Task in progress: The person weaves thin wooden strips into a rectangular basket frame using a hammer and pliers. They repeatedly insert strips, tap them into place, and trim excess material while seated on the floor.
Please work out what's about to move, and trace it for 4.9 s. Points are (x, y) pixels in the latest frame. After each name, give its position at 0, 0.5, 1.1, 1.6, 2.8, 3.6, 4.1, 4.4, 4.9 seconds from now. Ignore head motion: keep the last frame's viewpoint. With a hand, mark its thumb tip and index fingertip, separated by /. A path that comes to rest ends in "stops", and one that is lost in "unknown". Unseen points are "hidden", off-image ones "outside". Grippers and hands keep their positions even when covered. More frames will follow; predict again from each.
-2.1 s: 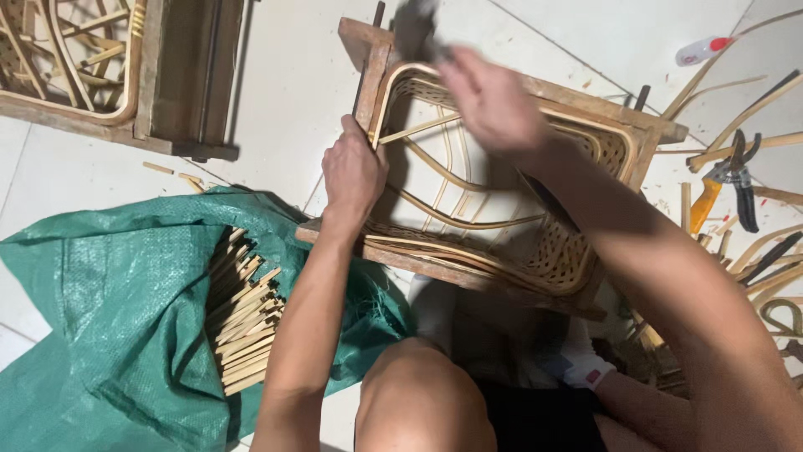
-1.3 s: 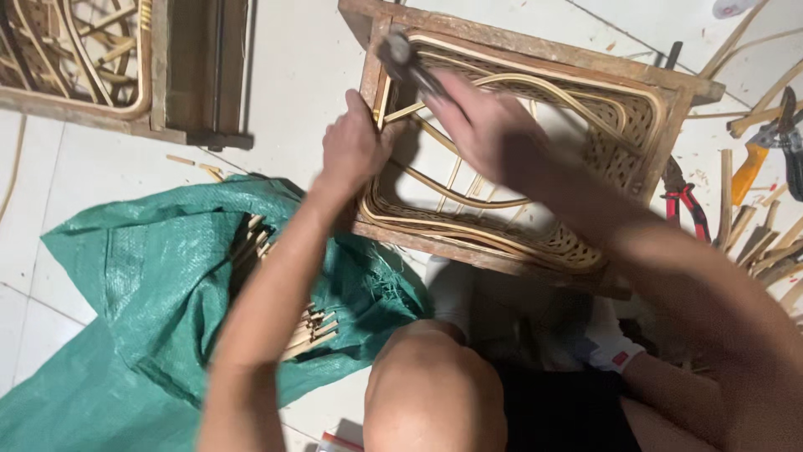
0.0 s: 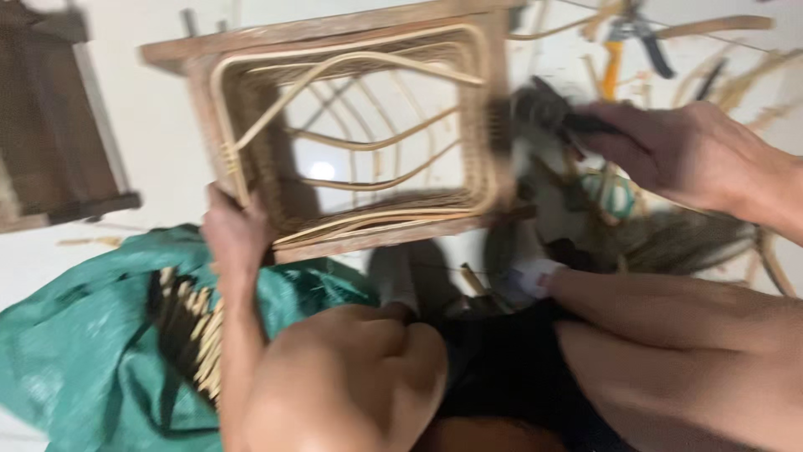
metal hammer with dark handle: (558, 116) (554, 114) (603, 180) (564, 188) (569, 168) (556, 173) stops
knife with dark blade and wooden handle: (705, 85) (705, 85) (705, 85) (705, 85) (705, 85) (666, 130) (684, 150) (506, 224) (481, 225)
left hand: (256, 189)/(230, 189) (400, 253)/(382, 199) (397, 245)/(387, 215) (419, 221)/(421, 201) (444, 242)/(430, 192) (427, 229)/(413, 218) (416, 215)/(405, 202) (412, 212)/(406, 202) (412, 216)/(401, 195)
right hand: (609, 162)/(590, 128) (550, 149)/(543, 134) (601, 212)/(596, 209) (568, 219)/(561, 193) (557, 192)/(563, 173) (640, 153)/(655, 144) (690, 189)/(683, 170) (570, 268)/(513, 212) (527, 253)/(488, 217)

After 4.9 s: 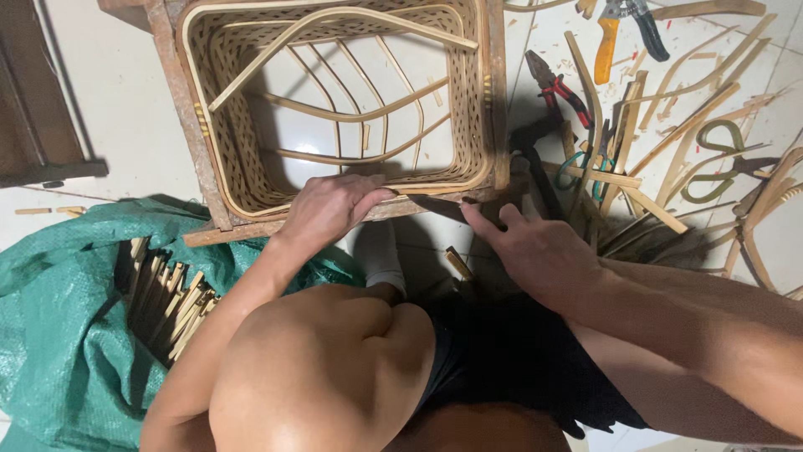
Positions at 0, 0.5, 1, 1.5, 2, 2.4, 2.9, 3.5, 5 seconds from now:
knife with dark blade and wooden handle: (458, 211) (485, 203) (543, 203) (522, 196) (506, 194) (725, 79) (680, 147) (676, 118) (647, 134)
left hand: (390, 202)/(378, 179) (368, 195)/(372, 196) (399, 220)/(370, 195) (416, 193)/(403, 181) (427, 216)/(410, 174) (426, 215)/(405, 191) (421, 222)/(398, 207) (419, 219)/(399, 197) (420, 211)/(405, 189)
right hand: (510, 241)/(469, 203) (553, 226)/(505, 202) (583, 255)/(542, 197) (573, 240)/(520, 191) (546, 218)/(509, 188) (727, 127)/(719, 94) (664, 168)/(675, 166) (656, 135)/(667, 119) outside

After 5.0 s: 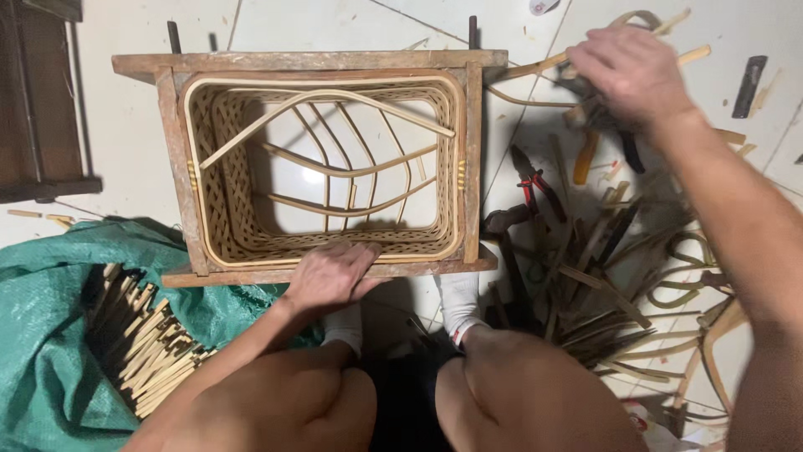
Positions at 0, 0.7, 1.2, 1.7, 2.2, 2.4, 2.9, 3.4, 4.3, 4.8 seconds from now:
thin curved bamboo strip: (590, 50) (380, 119) (347, 162) (328, 162) (338, 163) (342, 165) (350, 183) (305, 155) (332, 158) (332, 158)
right hand: (590, 67)/(582, 58) (190, 58)/(199, 63) (176, 159)/(169, 156) (179, 174)/(170, 166) (206, 195)/(200, 193) (209, 201)/(207, 198) (233, 205)/(236, 206) (237, 210)/(232, 212) (503, 130)/(497, 134) (539, 119)/(546, 121)

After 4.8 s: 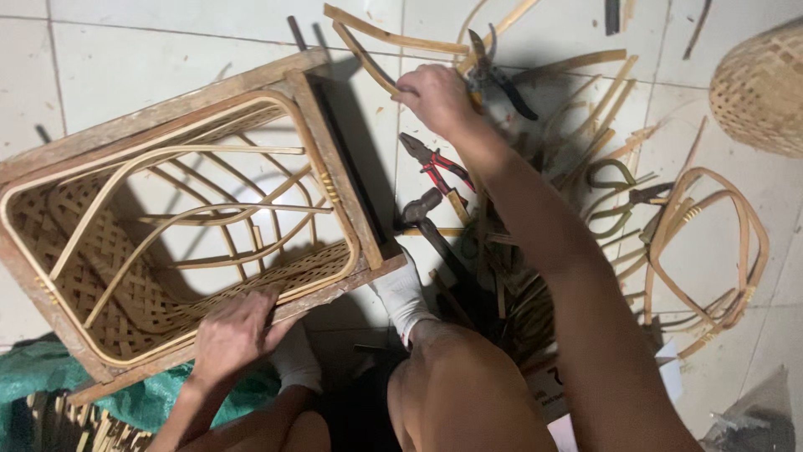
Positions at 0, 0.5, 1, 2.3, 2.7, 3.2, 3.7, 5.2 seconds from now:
thin curved bamboo strip: (391, 85) (446, 94) (88, 247) (168, 243) (166, 246) (187, 214) stops
left hand: (292, 317)/(274, 291) (286, 317)/(269, 295) (276, 319)/(260, 296) (272, 310)/(260, 285) (276, 315)/(259, 297) (279, 307)/(251, 291) (279, 309)/(260, 294) (293, 292)/(274, 272)
right hand: (401, 95)/(410, 94) (459, 105)/(460, 88) outside (104, 314)/(111, 306) (125, 291)/(91, 290) (321, 300)/(295, 264) (385, 243)/(387, 224) (254, 82)/(248, 46)

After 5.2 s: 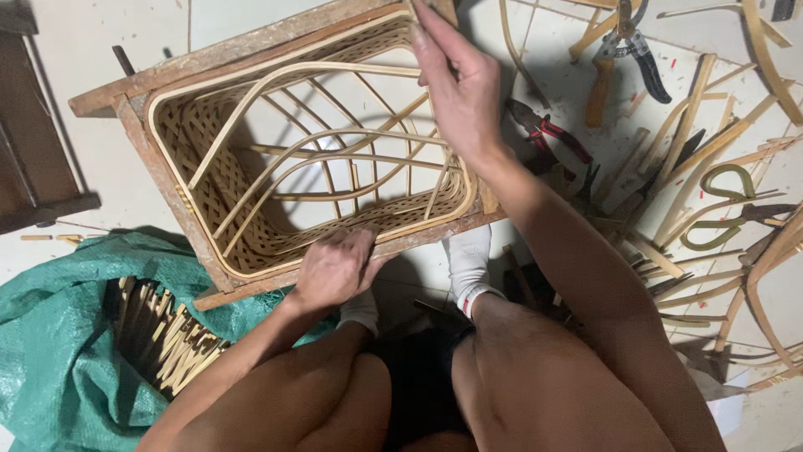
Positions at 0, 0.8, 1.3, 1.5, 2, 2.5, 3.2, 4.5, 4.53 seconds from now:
short bent bamboo strip: (444, 157) (427, 143) (410, 132) (404, 135) (411, 128) (433, 108) stops
short bent bamboo strip: (512, 50) (512, 50) (512, 50) (512, 50) (512, 50) (505, 27) (374, 124) hidden hidden
left hand: (381, 257)/(367, 234) (386, 137)/(353, 50) (360, 59)/(306, 10) (362, 53)/(304, 32) (355, 60)/(302, 51) (345, 73)/(281, 70) (362, 271)/(339, 230) (356, 249)/(352, 234) (357, 249)/(352, 232)
right hand: (417, 39)/(419, 0) (393, 59)/(389, 32) (376, 69)/(375, 38) (370, 71)/(371, 39) (382, 81)/(385, 44) (486, 26)/(509, 13) (355, 61)/(354, 20) (661, 179)/(670, 182) (656, 184)/(667, 187)

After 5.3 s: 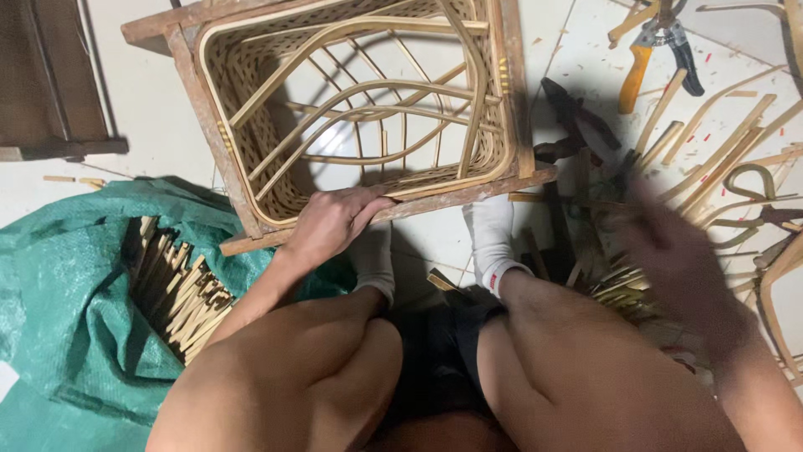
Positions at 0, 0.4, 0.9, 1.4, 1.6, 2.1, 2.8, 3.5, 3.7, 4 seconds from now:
knife with dark blade and wooden handle: (637, 201) (454, 221) (449, 212) (438, 220) (620, 145) (733, 177) (675, 181) stops
short bent bamboo strip: hidden hidden hidden hidden hidden hidden (751, 69) (418, 74) (417, 78) (415, 79)
left hand: (385, 206)/(376, 198) (381, 206)/(373, 197) (378, 234)/(356, 170) (379, 228)/(355, 205) (383, 225)/(357, 208) (375, 227)/(356, 199) (402, 229)/(388, 197) (390, 221)/(382, 196) (387, 222)/(382, 196) (398, 225)/(377, 207)
right hand: (621, 234)/(638, 185) (476, 250)/(454, 215) (493, 242)/(453, 207) (498, 246)/(459, 214) (640, 183)/(631, 142) (711, 189)/(722, 178) (801, 23)/(801, 15) outside outside (391, 4)/outside

